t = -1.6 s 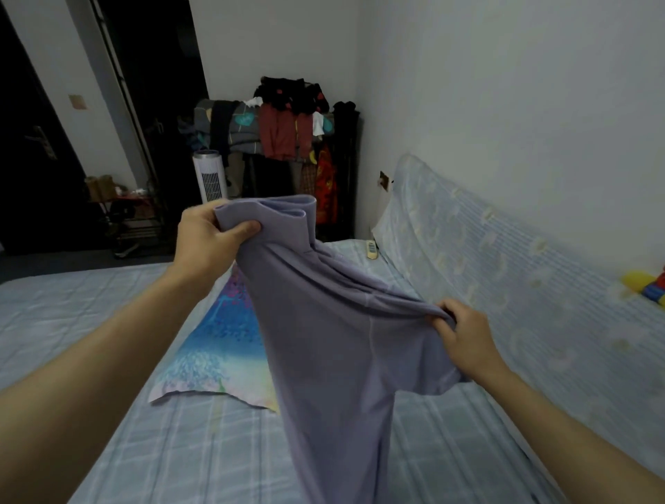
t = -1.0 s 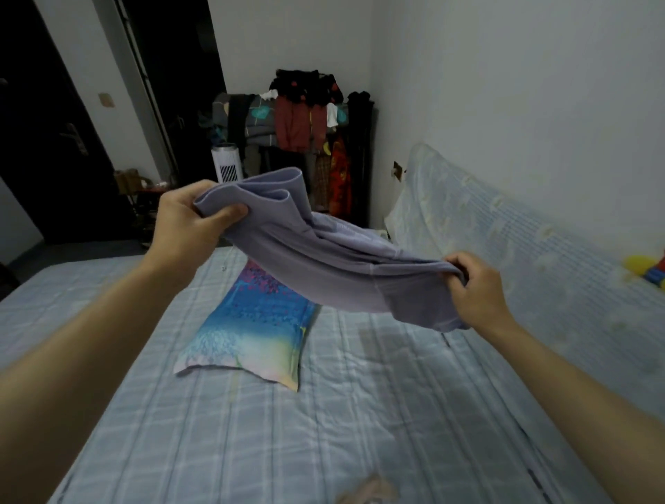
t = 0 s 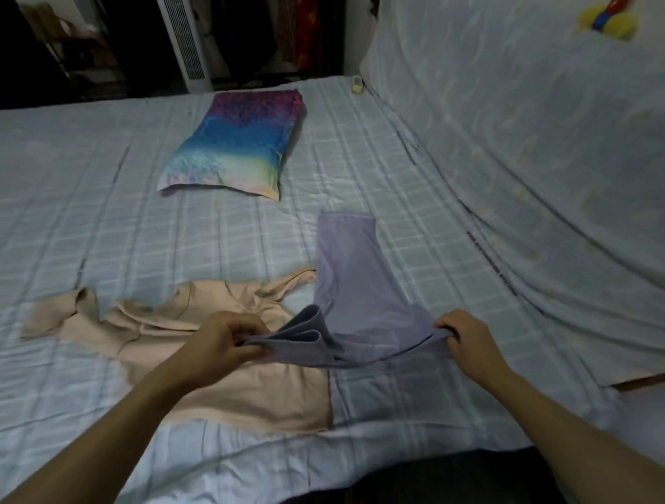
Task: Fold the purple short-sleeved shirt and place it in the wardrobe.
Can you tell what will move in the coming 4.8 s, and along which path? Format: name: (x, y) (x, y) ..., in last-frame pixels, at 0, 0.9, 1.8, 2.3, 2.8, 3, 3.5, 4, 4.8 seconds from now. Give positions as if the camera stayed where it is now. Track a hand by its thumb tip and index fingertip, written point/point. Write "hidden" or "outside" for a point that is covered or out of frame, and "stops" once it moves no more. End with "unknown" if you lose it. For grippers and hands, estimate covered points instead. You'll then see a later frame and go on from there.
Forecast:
purple short-sleeved shirt: (359, 307) (350, 354) (361, 335) (351, 326) (343, 345) (343, 344) (342, 346) (341, 346) (343, 322)
left hand: (272, 354)/(269, 352) (335, 380)/(338, 375) (396, 365)/(407, 348) (372, 339)/(364, 338) (323, 414)/(328, 400) (312, 494)/(316, 450) outside/(315, 462) outside/(306, 471) (322, 378)/(323, 377)
right hand: (455, 340)/(439, 331) (437, 399)/(428, 391) (440, 368)/(443, 365) (351, 365)/(358, 351) (351, 412)/(346, 387) (340, 472)/(343, 410) outside/(338, 453) outside/(322, 443) (362, 384)/(361, 385)

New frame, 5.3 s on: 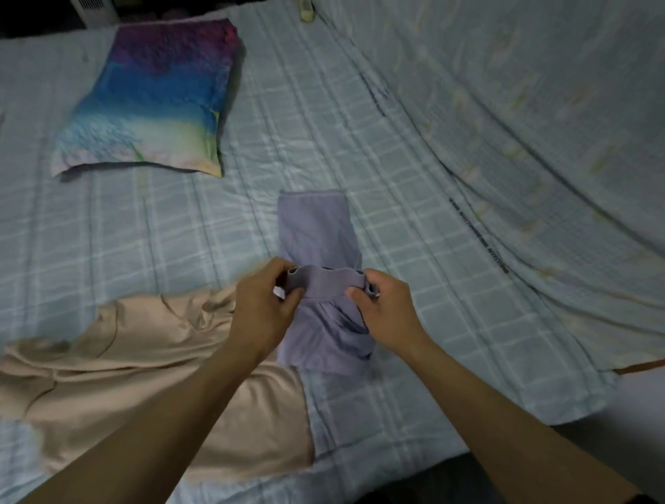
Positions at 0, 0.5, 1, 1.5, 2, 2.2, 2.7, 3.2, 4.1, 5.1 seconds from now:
purple short-sleeved shirt: (324, 296) (315, 227) (315, 260) (314, 246) (314, 248) (313, 247) (306, 265) (312, 250) (314, 250) (313, 232)
left hand: (299, 290)/(297, 278) (287, 175)/(283, 166) (307, 251)/(302, 236) (314, 279)/(307, 264) (296, 302)/(304, 289) (291, 298)/(299, 292) (288, 303)/(291, 301) (284, 221)/(281, 208) (310, 271)/(304, 243) (284, 236)/(290, 224)
right hand: (350, 285)/(358, 294) (327, 174)/(331, 178) (310, 245)/(314, 223) (321, 265)/(324, 245) (339, 303)/(332, 281) (342, 299)/(333, 288) (341, 300)/(334, 292) (339, 218)/(337, 203) (322, 264)/(322, 240) (337, 233)/(330, 213)

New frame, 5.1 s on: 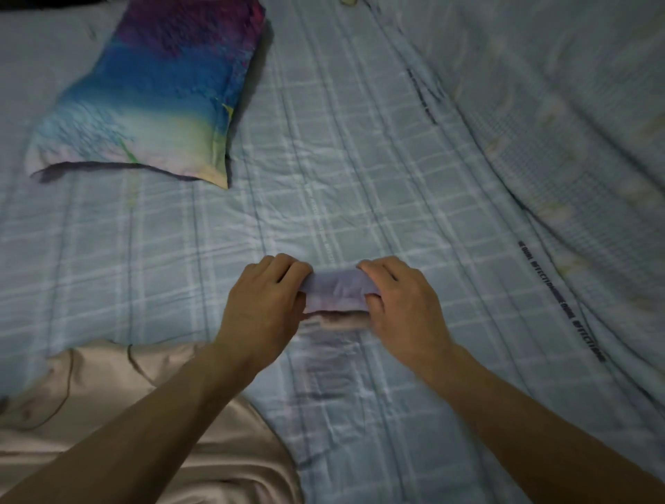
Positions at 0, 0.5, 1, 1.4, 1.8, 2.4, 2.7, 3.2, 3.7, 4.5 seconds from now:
purple short-sleeved shirt: (337, 294) outside hidden hidden hidden hidden hidden hidden hidden hidden
left hand: (294, 295)/(305, 281) outside/(11, 334) unknown
right hand: (371, 298)/(363, 267) (306, 348)/(250, 282) unknown

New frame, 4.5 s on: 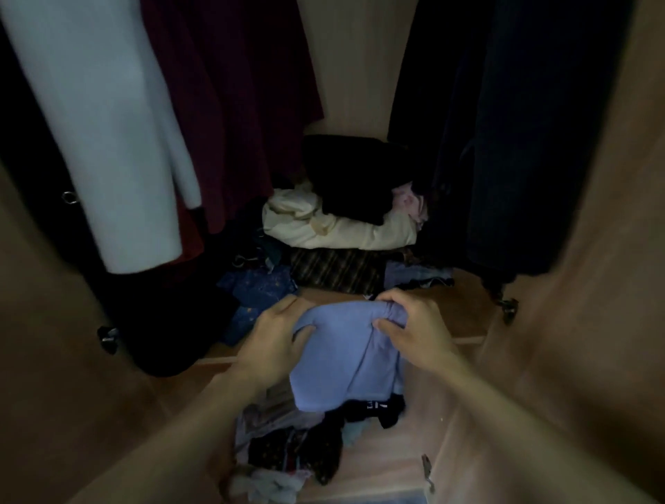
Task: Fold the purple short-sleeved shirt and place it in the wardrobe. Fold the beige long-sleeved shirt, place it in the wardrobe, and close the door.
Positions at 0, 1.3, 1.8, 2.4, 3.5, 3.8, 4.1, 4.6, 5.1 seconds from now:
purple short-sleeved shirt: (348, 353) (330, 304) (331, 310) (329, 303) (339, 333) (339, 333) (339, 333) hidden hidden
left hand: (309, 324)/(316, 316) (326, 327)/(330, 307) (315, 357)/(322, 326) (317, 315)/(322, 297) (408, 440)/(398, 397) outside/(474, 483) outside unknown
right hand: (379, 320)/(376, 305) (331, 333)/(333, 299) (341, 329)/(351, 305) (353, 330)/(362, 304) (463, 456)/(472, 401) outside outside unknown

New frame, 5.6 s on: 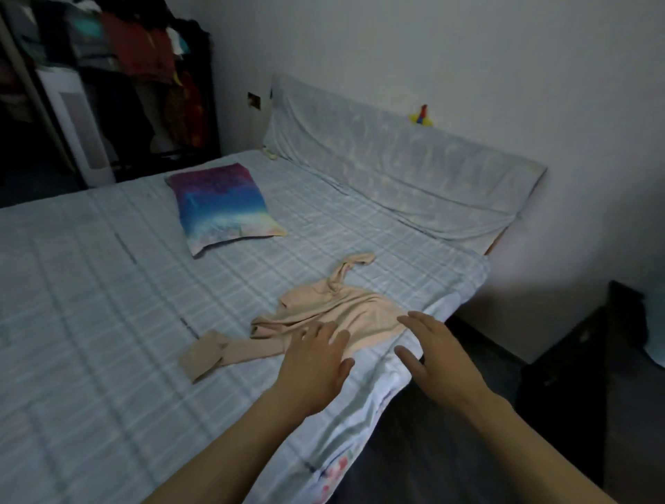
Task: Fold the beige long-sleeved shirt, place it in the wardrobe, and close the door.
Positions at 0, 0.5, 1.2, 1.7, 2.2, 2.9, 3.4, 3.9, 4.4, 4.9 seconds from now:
beige long-sleeved shirt: (332, 312) (332, 312) (332, 312) (332, 312) (332, 312) (322, 337) (321, 331) (331, 286) (347, 199) (394, 131)
left hand: (351, 358)/(346, 336) (395, 301)/(385, 291) (375, 253)/(364, 243) (346, 263)/(335, 260) (321, 291)/(310, 288) (280, 330)/(272, 321) (278, 326)/(275, 319) (284, 274)/(289, 269) (303, 146)/(309, 145) (355, 29)/(351, 27)
right hand: (397, 348)/(398, 316) (432, 294)/(431, 275) (407, 252)/(400, 239) (373, 250)/(363, 241) (350, 268)/(339, 264) (299, 302)/(285, 294) (299, 296)/(297, 293) (318, 244)/(319, 245) (351, 133)/(350, 139) (400, 51)/(399, 51)

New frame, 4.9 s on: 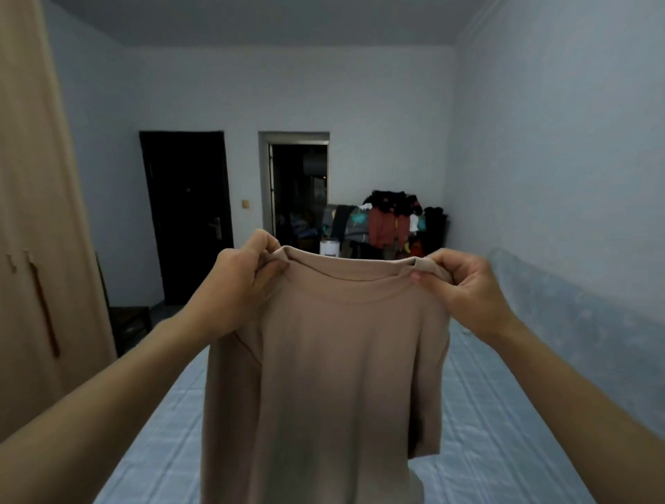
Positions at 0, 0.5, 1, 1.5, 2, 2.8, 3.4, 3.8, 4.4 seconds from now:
beige long-sleeved shirt: (332, 390) (376, 371) (399, 372) (424, 390) (420, 409) (423, 406) (391, 433) (412, 451) (412, 476)
left hand: (283, 259)/(281, 257) (317, 240)/(316, 241) (337, 258)/(341, 271) (408, 287)/(406, 290) (393, 323)/(411, 287) (385, 304)/(387, 303) (375, 292)/(386, 296) (393, 338)/(378, 310) (390, 336)/(401, 335)
right hand: (411, 274)/(410, 273) (432, 253)/(434, 254) (419, 266)/(423, 280) (403, 279)/(401, 288) (402, 301)/(399, 294) (413, 297)/(407, 299) (419, 367)/(417, 366) (425, 353)/(421, 351) (429, 437)/(436, 418)

